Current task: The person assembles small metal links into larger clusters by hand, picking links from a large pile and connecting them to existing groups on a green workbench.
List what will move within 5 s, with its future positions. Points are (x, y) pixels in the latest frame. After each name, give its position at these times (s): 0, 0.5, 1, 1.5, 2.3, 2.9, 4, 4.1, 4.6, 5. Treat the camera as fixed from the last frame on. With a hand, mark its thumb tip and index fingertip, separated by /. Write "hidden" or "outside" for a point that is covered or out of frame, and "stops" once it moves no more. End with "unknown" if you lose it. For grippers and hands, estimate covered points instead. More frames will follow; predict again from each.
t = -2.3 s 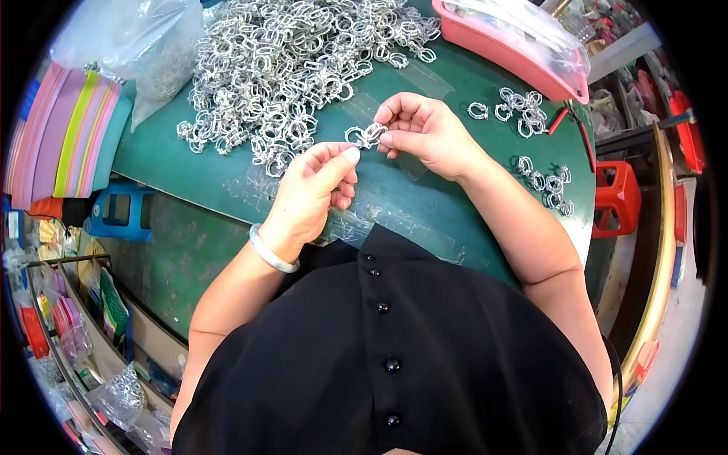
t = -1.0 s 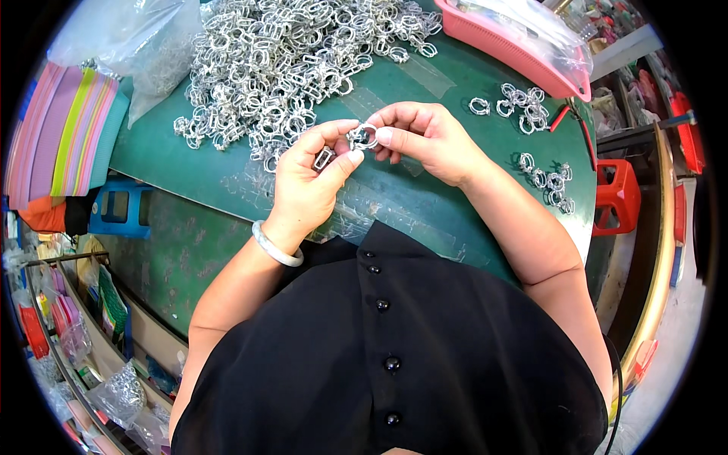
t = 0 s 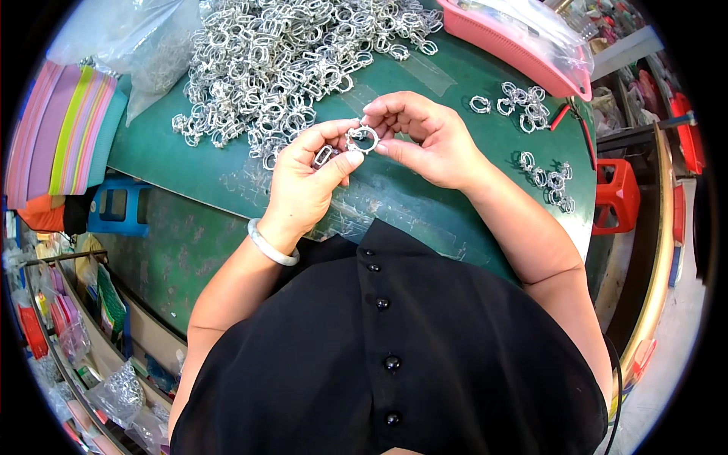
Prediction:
small bunch of silver metal rings: (323, 156) (321, 151) (320, 172) (335, 167) (329, 176) (326, 169) (318, 155) (318, 156) (342, 193) (337, 215)
silver metal ring link: (362, 139) (331, 148) hidden hidden hidden hidden hidden hidden hidden hidden
silver metal ring link: hidden (357, 129) (364, 120) (354, 125) (361, 129) (357, 131) (363, 133) (362, 134) (356, 177) (352, 203)
left hand: (359, 157)/(358, 124) (319, 151)/(333, 127) (329, 138)/(336, 131) (357, 139)/(360, 129) (338, 140)/(350, 129) (330, 129)/(351, 128) (345, 143)/(342, 116) (346, 147)/(343, 119) (333, 149)/(361, 154) (338, 182)/(363, 171)
right hand: (381, 148)/(367, 111) (382, 132)/(368, 105) (375, 136)/(369, 112) (372, 149)/(370, 125) (378, 127)/(368, 117) (375, 131)/(368, 123) (376, 143)/(368, 113) (377, 145)/(371, 109) (368, 159)/(360, 129) (306, 142)/(301, 127)

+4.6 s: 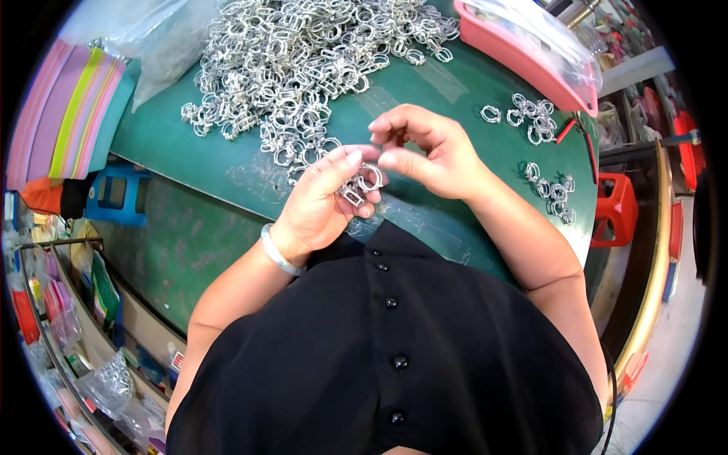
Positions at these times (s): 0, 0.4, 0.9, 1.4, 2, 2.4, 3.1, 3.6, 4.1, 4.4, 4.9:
small bunch of silver metal rings: (354, 192) (347, 214) (334, 192) (337, 183) (342, 182) (344, 183) (344, 183) (342, 184) (345, 186) stops
silver metal ring link: (369, 177) (363, 203) (345, 176) (347, 155) hidden hidden hidden hidden hidden hidden hidden
silver metal ring link: hidden hidden (364, 118) (384, 131) (379, 135) (380, 136) (388, 130) (385, 135) (387, 134) (388, 133) (392, 142)
left hand: (348, 147)/(375, 154) (352, 181)/(376, 172) (326, 154)/(354, 155) (340, 144)/(362, 137) (364, 151)/(368, 133) (366, 154)/(370, 132) (350, 136)/(371, 141) (365, 152)/(369, 133) (358, 140)/(372, 143) (357, 137)/(376, 150) (359, 139)/(374, 159)
right hand: (383, 160)/(377, 129) (320, 139)/(315, 124) (377, 112)/(372, 111) (396, 140)/(397, 132) (393, 141)/(385, 126) (396, 138)/(383, 133) (398, 131)/(390, 124) (397, 146)/(386, 119) (396, 138)/(386, 119) (397, 136)/(387, 123) (396, 129)/(386, 134)

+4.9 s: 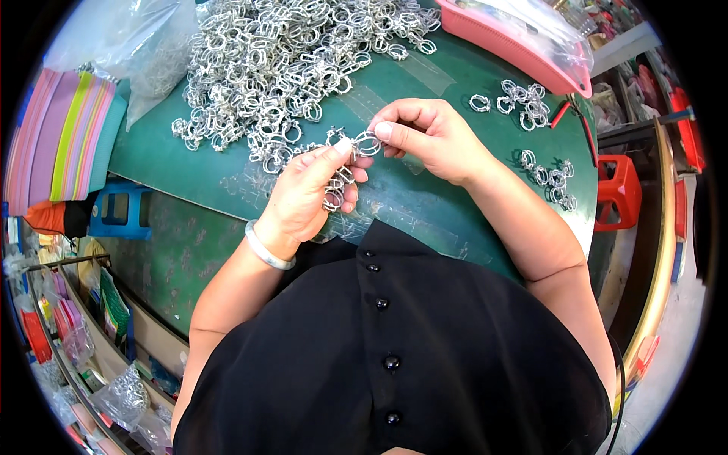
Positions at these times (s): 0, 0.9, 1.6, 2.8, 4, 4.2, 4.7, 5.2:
small bunch of silver metal rings: (336, 191) (321, 208) (305, 215) (328, 201) (326, 204) (326, 204) (326, 202) (324, 172)
silver metal ring link: (366, 143) (509, 158) (513, 152) stops
silver metal ring link: (336, 136) (336, 136) (337, 138) (357, 147) stops
left hand: (342, 141)/(361, 160) (330, 172)/(350, 174) (308, 172)/(327, 176) (338, 154)/(356, 146) (348, 167)/(350, 134) (346, 167)/(350, 132) (341, 162)/(351, 134) (358, 167)/(354, 136)
right hand: (378, 128)/(370, 133) (518, 151)/(517, 146) (341, 147)/(353, 128) (375, 148)/(363, 142) (379, 158)/(367, 120) (379, 158)/(368, 121) (379, 157)/(367, 120) (373, 166)/(358, 133)

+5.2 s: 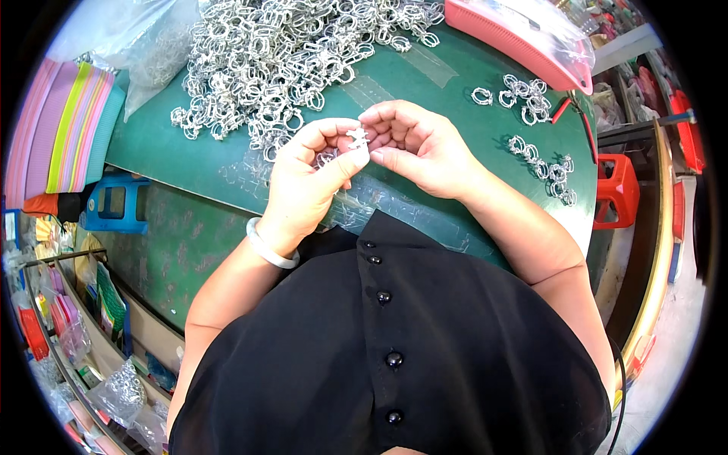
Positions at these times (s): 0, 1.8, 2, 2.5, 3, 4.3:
silver metal ring link: (318, 143) (318, 143) (318, 143) (357, 130) (368, 135) (361, 138)
right hand: (376, 155)/(361, 121) (363, 151)/(356, 127) (333, 157)/(337, 127) (363, 148)/(353, 120) (376, 151)/(365, 120) (378, 147)/(369, 120)

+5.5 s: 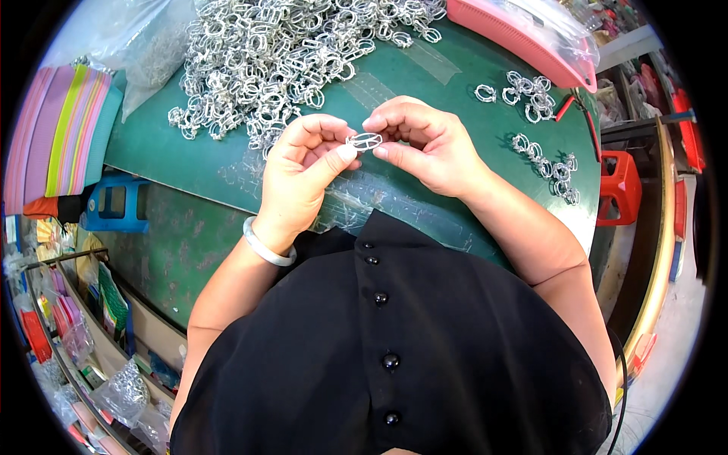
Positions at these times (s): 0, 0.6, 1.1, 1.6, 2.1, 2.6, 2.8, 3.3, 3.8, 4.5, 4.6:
silver metal ring link: (364, 142) (353, 144) (258, 169) (295, 179) (304, 171) (302, 175) (302, 173) (308, 177) (321, 183) (294, 177) (293, 178)
silver metal ring link: hidden hidden (322, 145) (338, 143) (345, 141) (351, 141) (349, 140) (350, 141) (348, 141) (339, 151) (337, 151)
left hand: (350, 150)/(345, 124) (346, 162)/(324, 110) (240, 167)/(263, 142) (338, 162)/(326, 145) (340, 155)/(336, 133) (343, 165)/(333, 123) (343, 164)/(324, 120) (345, 165)/(335, 125) (328, 145)/(340, 138) (334, 168)/(312, 117) (332, 168)/(311, 118)
right hand: (379, 150)/(368, 126) (376, 150)/(362, 116) (329, 156)/(334, 127) (350, 151)/(342, 131) (360, 153)/(349, 113) (366, 148)/(359, 127) (366, 155)/(358, 125) (366, 155)/(356, 118) (367, 158)/(351, 117) (362, 160)/(338, 107) (360, 161)/(335, 108)

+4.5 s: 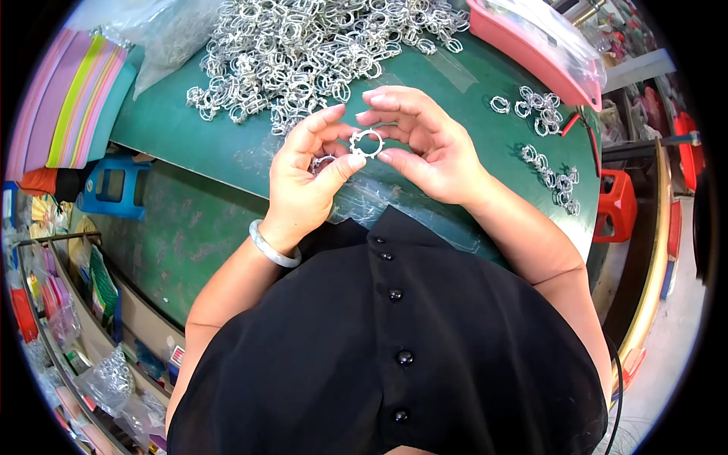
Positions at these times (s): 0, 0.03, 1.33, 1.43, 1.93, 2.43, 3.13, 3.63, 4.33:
silver metal ring link: (322, 164) (320, 164) (312, 188) (316, 188) (311, 162) (311, 164) (308, 158) (312, 157) (314, 157)
left hand: (359, 159)/(341, 109) (357, 160)/(340, 110) (318, 161)/(331, 152) (322, 161)/(335, 152) (333, 160)/(344, 149) (343, 158)/(343, 152) (338, 151)/(339, 140) (343, 161)/(334, 126) (338, 161)/(336, 124)
right hand: (387, 154)/(373, 100) (386, 155)/(370, 101) (351, 162)/(342, 139) (353, 160)/(344, 136) (359, 161)/(353, 134) (357, 162)/(362, 138) (365, 153)/(361, 134) (368, 152)/(360, 121) (371, 149)/(361, 116)

